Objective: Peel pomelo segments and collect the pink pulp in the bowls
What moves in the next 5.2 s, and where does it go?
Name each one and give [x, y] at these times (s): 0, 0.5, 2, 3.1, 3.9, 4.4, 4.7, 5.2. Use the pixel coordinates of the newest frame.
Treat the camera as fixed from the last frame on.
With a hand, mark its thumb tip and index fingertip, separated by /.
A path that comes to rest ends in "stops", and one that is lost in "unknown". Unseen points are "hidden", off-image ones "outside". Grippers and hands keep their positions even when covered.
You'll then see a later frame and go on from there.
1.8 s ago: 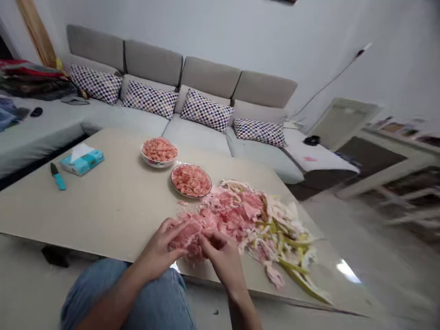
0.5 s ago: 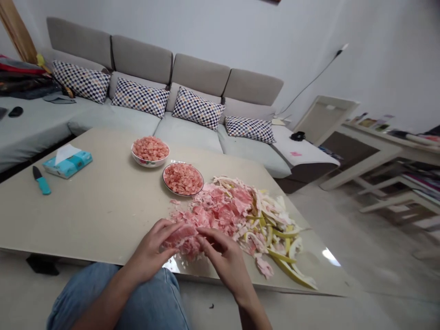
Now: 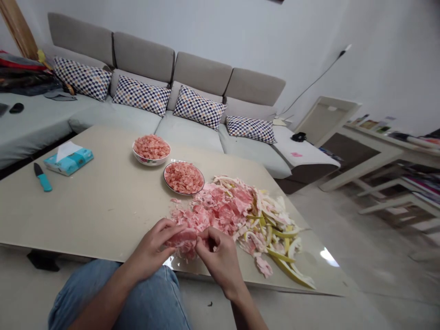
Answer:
pink pomelo segment: [181, 237] [177, 237] [176, 233] [170, 229] [172, 225] [172, 225] stops
left hand: [172, 246]/[188, 226] [181, 254]/[184, 222] [175, 240]/[180, 220] [176, 233]/[169, 216] [170, 234]/[179, 213] [173, 235]/[175, 212] [170, 234]/[176, 212] [169, 232]/[174, 211]
right hand: [200, 240]/[200, 247] [202, 228]/[208, 245] [187, 233]/[185, 223] [207, 229]/[206, 232] [178, 231]/[173, 233] [188, 227]/[187, 240] [176, 229]/[174, 227] [173, 226]/[171, 232]

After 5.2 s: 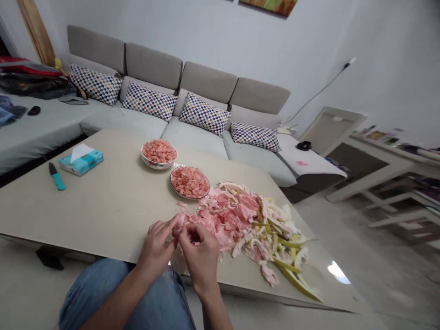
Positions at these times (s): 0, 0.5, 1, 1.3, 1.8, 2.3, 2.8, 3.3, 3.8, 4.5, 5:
pink pomelo segment: [178, 226] [182, 233] [179, 234] [174, 232] [161, 223] [156, 227] [174, 216] [193, 214] [193, 213] [194, 215] [192, 217]
left hand: [177, 234]/[182, 214] [181, 232]/[179, 215] [175, 224]/[179, 213] [172, 221]/[177, 211] [158, 216]/[162, 204] [156, 216]/[162, 210] [181, 200]/[182, 199] [199, 205]/[192, 201] [196, 207]/[192, 202] [199, 209]/[197, 206] [196, 206]/[194, 204]
right hand: [182, 228]/[180, 234] [205, 223]/[203, 224] [215, 231]/[209, 230] [216, 231]/[210, 226] [213, 229]/[210, 222] [215, 235]/[216, 237] [204, 232]/[202, 234] [201, 208]/[197, 207] [200, 210]/[196, 210] [200, 213]/[202, 218] [201, 209]/[196, 212]

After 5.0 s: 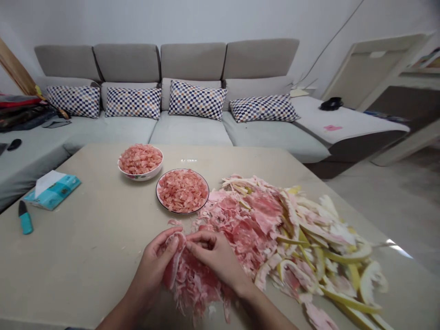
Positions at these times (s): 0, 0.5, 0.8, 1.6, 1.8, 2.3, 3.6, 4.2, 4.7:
pink pomelo segment: [175, 255] [178, 250] [178, 249] [160, 259] [161, 261] [165, 263] [173, 228] [162, 236] [160, 237]
left hand: [179, 237]/[181, 228] [183, 241]/[184, 231] [185, 243]/[187, 234] [169, 236]/[177, 241] [168, 234]/[175, 244] [174, 237]/[181, 253] [171, 238]/[172, 222] [178, 240]/[177, 236] [180, 241]/[179, 236]
right hand: [184, 242]/[182, 244] [188, 248]/[189, 252] [190, 250]/[193, 253] [201, 242]/[207, 244] [203, 240]/[206, 241] [192, 241]/[198, 244] [188, 238]/[194, 234] [186, 239]/[183, 238] [191, 241]/[185, 240]

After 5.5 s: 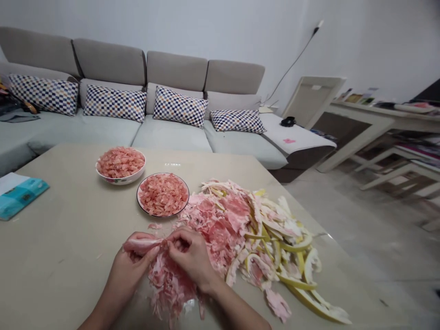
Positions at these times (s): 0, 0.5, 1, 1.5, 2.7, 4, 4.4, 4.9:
right hand: [172, 243]/[167, 245] [166, 244]/[165, 246] [167, 243]/[165, 246] [171, 253]/[168, 252] [168, 241]/[179, 250] [161, 253]/[159, 243] [160, 251]/[159, 243] [161, 246]/[160, 243]

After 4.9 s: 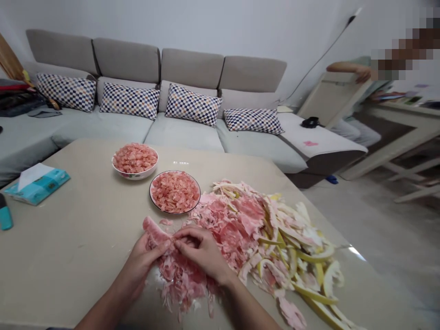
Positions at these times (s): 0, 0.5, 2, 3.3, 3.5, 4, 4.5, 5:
right hand: [174, 242]/[173, 239] [175, 243]/[173, 236] [180, 236]/[176, 238] [188, 227]/[185, 226] [191, 211]/[190, 208] [195, 209]/[190, 206] [175, 230]/[172, 228] [175, 236]/[170, 238]

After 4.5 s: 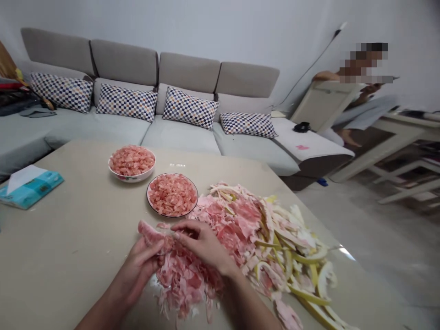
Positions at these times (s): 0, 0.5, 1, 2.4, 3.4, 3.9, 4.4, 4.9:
left hand: [166, 240]/[167, 236] [165, 238]/[165, 240] [162, 235]/[164, 235] [160, 248]/[160, 242] [158, 239]/[158, 229] [156, 238]/[155, 229] [154, 238]/[155, 230] [163, 243]/[164, 228]
right hand: [174, 234]/[171, 233] [174, 241]/[169, 243] [172, 243]/[165, 245] [171, 238]/[174, 242] [169, 236]/[164, 233] [183, 220]/[180, 219] [184, 193]/[181, 194] [174, 235]/[172, 237]

